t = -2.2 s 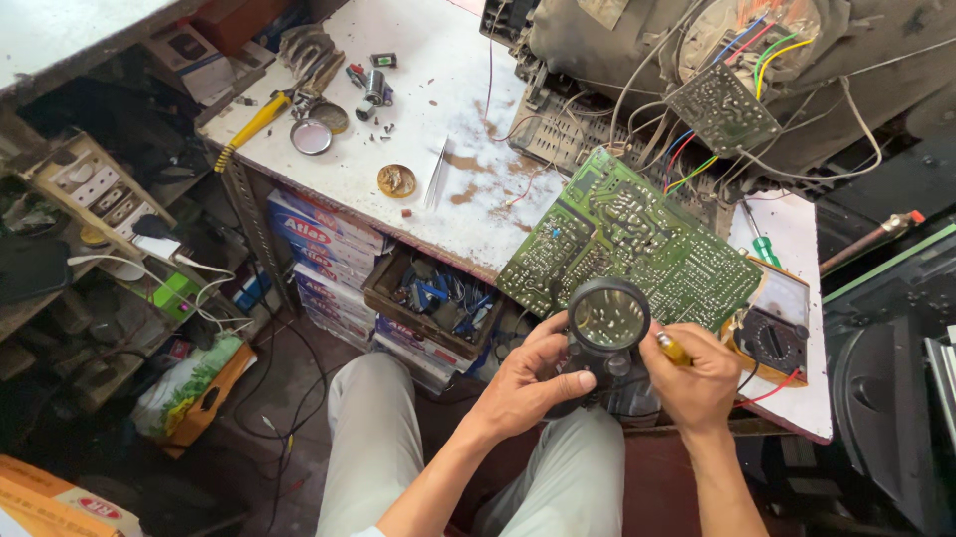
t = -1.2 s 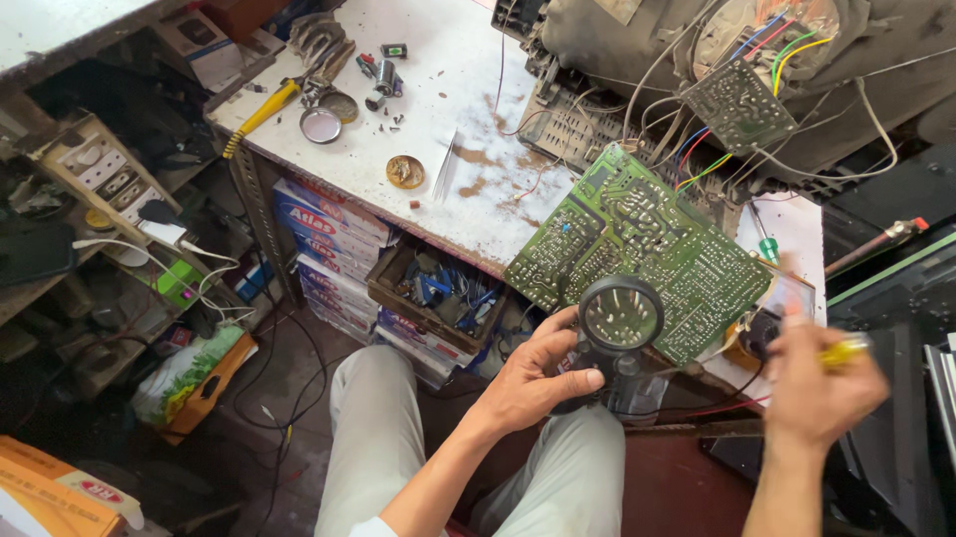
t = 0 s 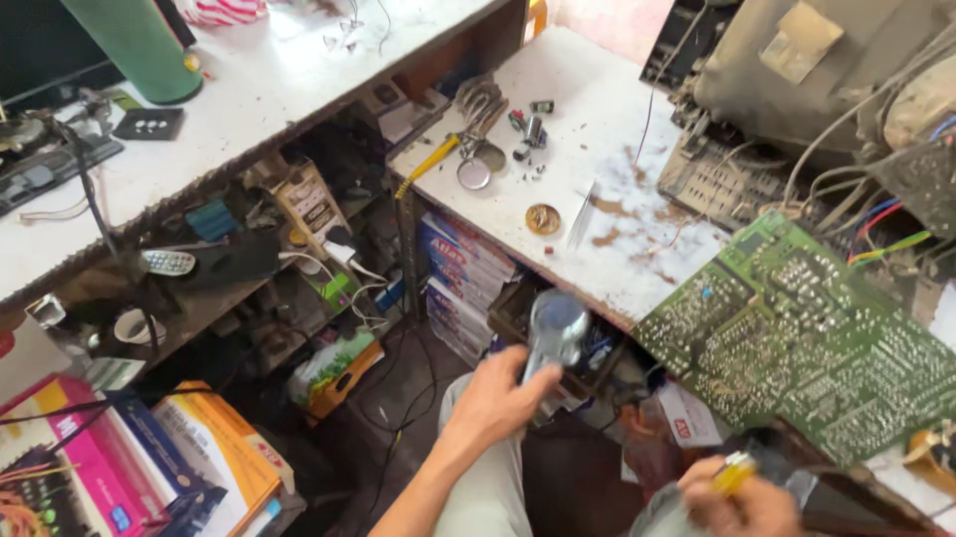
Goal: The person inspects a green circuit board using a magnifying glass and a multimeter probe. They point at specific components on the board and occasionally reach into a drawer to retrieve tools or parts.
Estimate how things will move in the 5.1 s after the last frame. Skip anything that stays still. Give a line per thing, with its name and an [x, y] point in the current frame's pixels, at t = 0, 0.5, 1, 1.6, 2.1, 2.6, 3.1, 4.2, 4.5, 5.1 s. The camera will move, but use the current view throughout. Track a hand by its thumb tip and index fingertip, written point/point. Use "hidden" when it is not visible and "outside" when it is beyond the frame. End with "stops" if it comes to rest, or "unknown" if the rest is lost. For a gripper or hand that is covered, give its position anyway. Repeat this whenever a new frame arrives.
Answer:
black magnifying glass: [553, 339] [550, 313] hidden hidden hidden hidden hidden hidden hidden hidden
small yellow screwdriver: [730, 476] [663, 507] [593, 266] [568, 220] [610, 273] [741, 376] [813, 414] [782, 410] stops
left hand: [554, 375]/[536, 390] [589, 337]/[567, 319] [532, 235]/[514, 189] [535, 229]/[512, 174] [535, 232]/[515, 184] [539, 228]/[518, 177] stops
right hand: [709, 486]/[707, 488] [635, 472]/[636, 466] [576, 266]/[585, 257] [556, 213]/[561, 221] [624, 263]/[619, 274] [764, 388]/[758, 386] [809, 420]/[812, 408] [773, 408]/[789, 400] stops

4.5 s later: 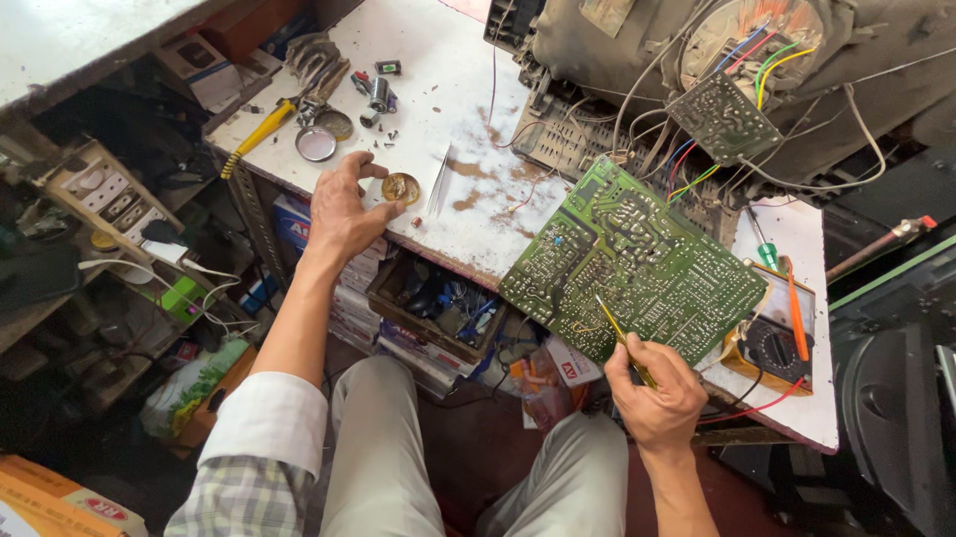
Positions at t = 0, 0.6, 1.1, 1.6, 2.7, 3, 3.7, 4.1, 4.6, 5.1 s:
small yellow screwdriver: [626, 342] [626, 342] [637, 344] [634, 345] [622, 346] [629, 360] [468, 208] [473, 223] stops
yellow-handled soldering iron: [273, 121] [273, 121] [273, 121] [273, 121] [273, 121] [273, 121] [289, 134] [351, 269] [559, 402] [761, 531]
left hand: [400, 210]/[367, 155] [400, 210]/[369, 156] [400, 209]/[368, 154] [399, 209]/[368, 155] [400, 209]/[368, 155] [399, 207]/[368, 152] [273, 158]/[269, 154] [348, 318]/[328, 298] [420, 357]/[416, 346] [430, 302]/[431, 290]
right hand: [619, 345]/[630, 339] [621, 345]/[632, 340] [631, 345]/[642, 341] [631, 347]/[641, 343] [617, 358]/[619, 354] [620, 357]/[635, 348] [452, 223]/[464, 209] [362, 322]/[357, 275] [614, 390]/[633, 373] [811, 472]/[768, 467]

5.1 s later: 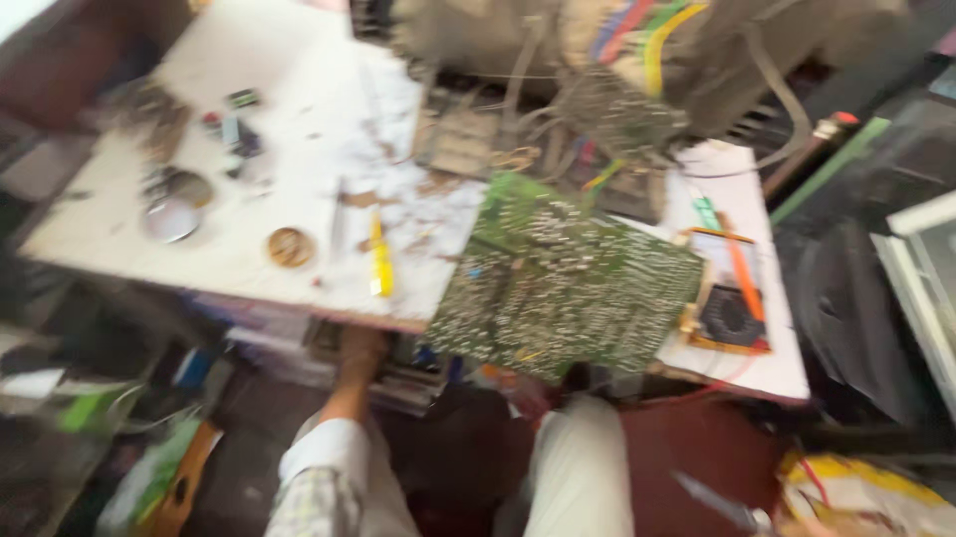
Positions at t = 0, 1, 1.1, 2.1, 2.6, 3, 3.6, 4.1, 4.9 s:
black magnifying glass: hidden [378, 426] [389, 426] [409, 426] [568, 378] [586, 384] stops
yellow-handled soldering iron: [762, 521] [772, 421] [774, 417] [835, 469] [767, 436] [716, 451] [680, 438] stops
left hand: [385, 320]/[384, 307] [394, 467]/[393, 435] [403, 468]/[402, 433] [420, 466]/[426, 440] [560, 436]/[558, 401] [575, 440]/[575, 401] stops
right hand: [801, 443]/[757, 445] [770, 408]/[763, 403] [763, 394]/[757, 391] [854, 452]/[835, 468] [800, 431]/[759, 432] [710, 439]/[709, 425] [662, 420]/[661, 397] stops

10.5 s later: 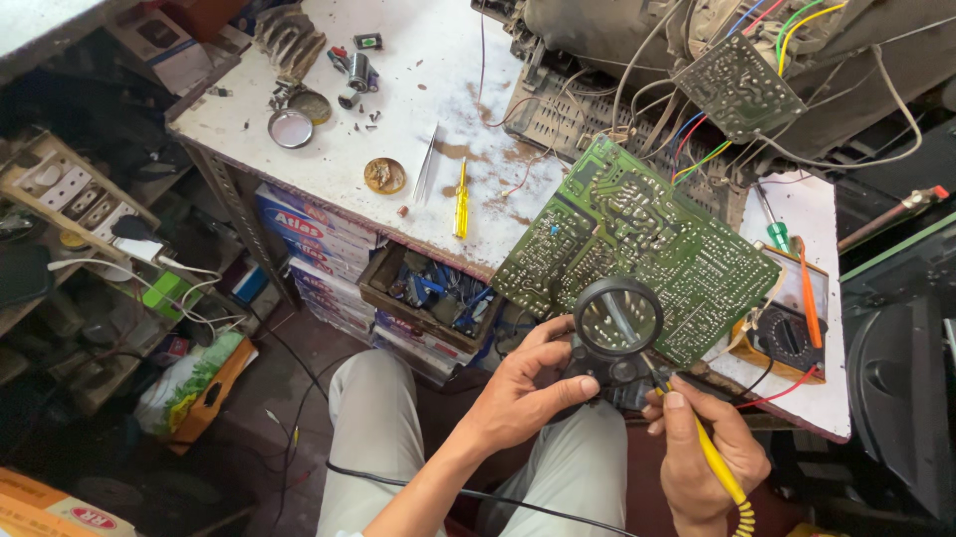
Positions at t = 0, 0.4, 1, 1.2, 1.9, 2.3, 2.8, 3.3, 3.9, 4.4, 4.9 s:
right hand: [676, 395]/[676, 380] [678, 395]/[678, 379] [676, 393]/[677, 378] [680, 394]/[679, 380] [696, 392]/[687, 382] [699, 395]/[690, 385] [695, 395]/[686, 384] [691, 393]/[682, 384] [687, 387]/[676, 379] [694, 394]/[684, 385] [686, 396]/[680, 384]

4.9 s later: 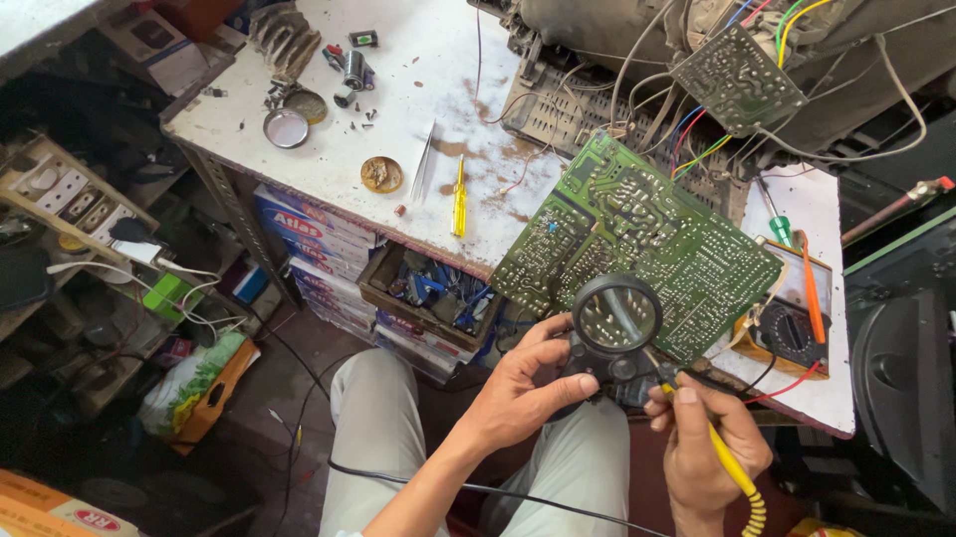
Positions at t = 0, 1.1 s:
yellow-handled soldering iron: [687, 407] [722, 427]
right hand: [688, 394]/[682, 382] [735, 415]/[721, 405]

